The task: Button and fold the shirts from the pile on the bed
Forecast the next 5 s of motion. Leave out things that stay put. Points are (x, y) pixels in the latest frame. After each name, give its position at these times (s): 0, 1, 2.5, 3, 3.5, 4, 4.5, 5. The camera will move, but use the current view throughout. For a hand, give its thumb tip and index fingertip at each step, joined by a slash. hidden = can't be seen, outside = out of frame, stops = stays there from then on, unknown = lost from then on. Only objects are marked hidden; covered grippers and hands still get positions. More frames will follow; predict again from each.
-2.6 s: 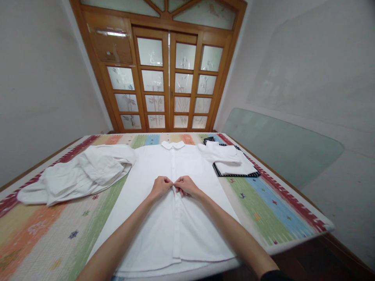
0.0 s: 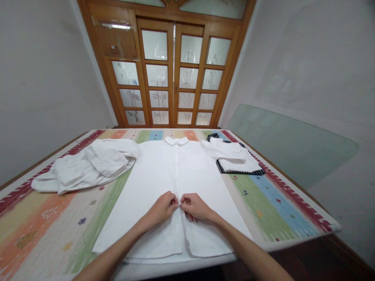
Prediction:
left hand: (177, 205)/(177, 206) (176, 205)/(176, 207) (169, 204)/(170, 205) (164, 188)/(164, 180) (141, 173)/(136, 166) (168, 168)/(167, 163) (165, 169)/(164, 162) (162, 169)/(162, 162)
right hand: (181, 207)/(182, 208) (180, 208)/(179, 209) (177, 208)/(178, 207) (174, 214)/(172, 198) (179, 252)/(167, 219) (182, 260)/(168, 255) (186, 255)/(169, 248) (186, 178)/(184, 170)

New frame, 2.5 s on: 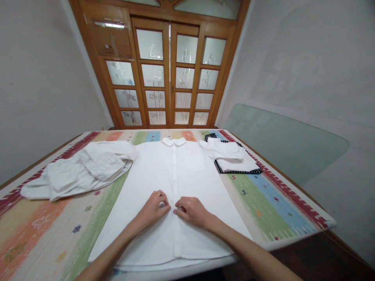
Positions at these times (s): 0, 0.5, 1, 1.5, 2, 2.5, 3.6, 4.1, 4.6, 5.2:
left hand: (168, 207)/(168, 208) (162, 191)/(162, 182) (138, 175)/(133, 168) (165, 170)/(164, 164) (163, 171)/(162, 164) (160, 171)/(160, 164) (161, 171)/(160, 163) (161, 170)/(160, 163) (161, 170)/(160, 163) (162, 166)/(159, 159)
right hand: (176, 211)/(177, 210) (172, 218)/(170, 201) (178, 257)/(166, 223) (182, 266)/(167, 261) (185, 260)/(169, 253) (185, 180)/(182, 171) (166, 151)/(168, 144) (158, 151)/(162, 146) (155, 150)/(162, 144) (170, 153)/(173, 146)

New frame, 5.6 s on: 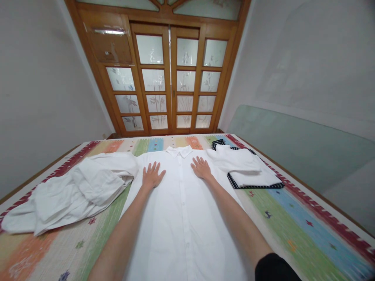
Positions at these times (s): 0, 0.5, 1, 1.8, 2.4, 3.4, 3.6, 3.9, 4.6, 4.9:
left hand: (164, 171)/(159, 164) (161, 173)/(154, 166) (158, 183)/(154, 175) (134, 174)/(128, 175) (140, 173)/(140, 179) (106, 153)/(105, 148) unknown
right hand: (191, 165)/(193, 159) (194, 165)/(197, 159) (196, 172)/(196, 165) (195, 173)/(196, 166) unknown

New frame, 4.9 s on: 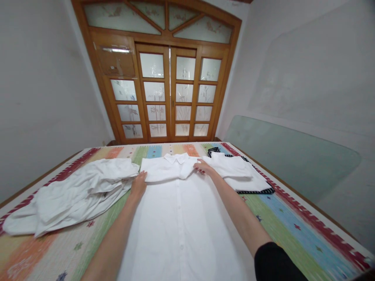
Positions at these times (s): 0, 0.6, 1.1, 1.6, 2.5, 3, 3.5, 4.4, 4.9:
left hand: (140, 183)/(147, 174) (134, 182)/(138, 180) (135, 184)/(137, 181) (136, 183)/(136, 181) (141, 179)/(138, 185) (139, 183)/(138, 183) (147, 166)/(149, 163) (142, 163)/(144, 164) (165, 179)/(158, 169)
right hand: (193, 165)/(195, 162) (197, 150)/(201, 153) (209, 164)/(205, 164) (214, 176)/(211, 178) (198, 172)/(198, 168) (203, 173)/(200, 169) (203, 173)/(200, 169) (201, 173)/(200, 168) (194, 178)/(191, 171)

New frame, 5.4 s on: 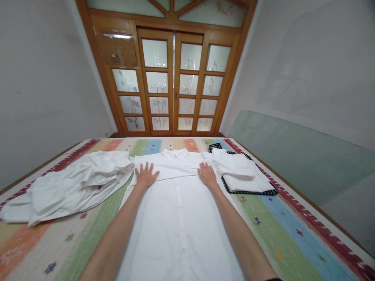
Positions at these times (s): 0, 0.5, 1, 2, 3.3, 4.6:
left hand: (159, 173)/(153, 165) (166, 178)/(170, 175) (155, 177)/(154, 171) (184, 171)/(182, 163) (183, 169)/(186, 170) (162, 167)/(160, 162)
right hand: (199, 170)/(199, 165) (197, 176)/(193, 173) (197, 172)/(194, 172) (195, 169)/(194, 167) (199, 169)/(197, 169) (168, 182)/(172, 173)

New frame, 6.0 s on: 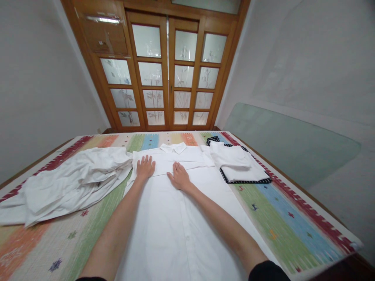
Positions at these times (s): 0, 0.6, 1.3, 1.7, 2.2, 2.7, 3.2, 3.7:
left hand: (153, 162)/(150, 157) (153, 163)/(150, 157) (153, 163)/(151, 157) (154, 162)/(151, 157) (150, 160)/(149, 156) (182, 163)/(186, 157) (179, 164)/(181, 160) (158, 161)/(157, 156)
right hand: (168, 173)/(173, 164) (180, 170)/(186, 163) (199, 163)/(196, 155) (197, 165)/(187, 158) (197, 166)/(193, 162) (194, 163)/(193, 161) (198, 166)/(189, 163) (195, 163)/(192, 163)

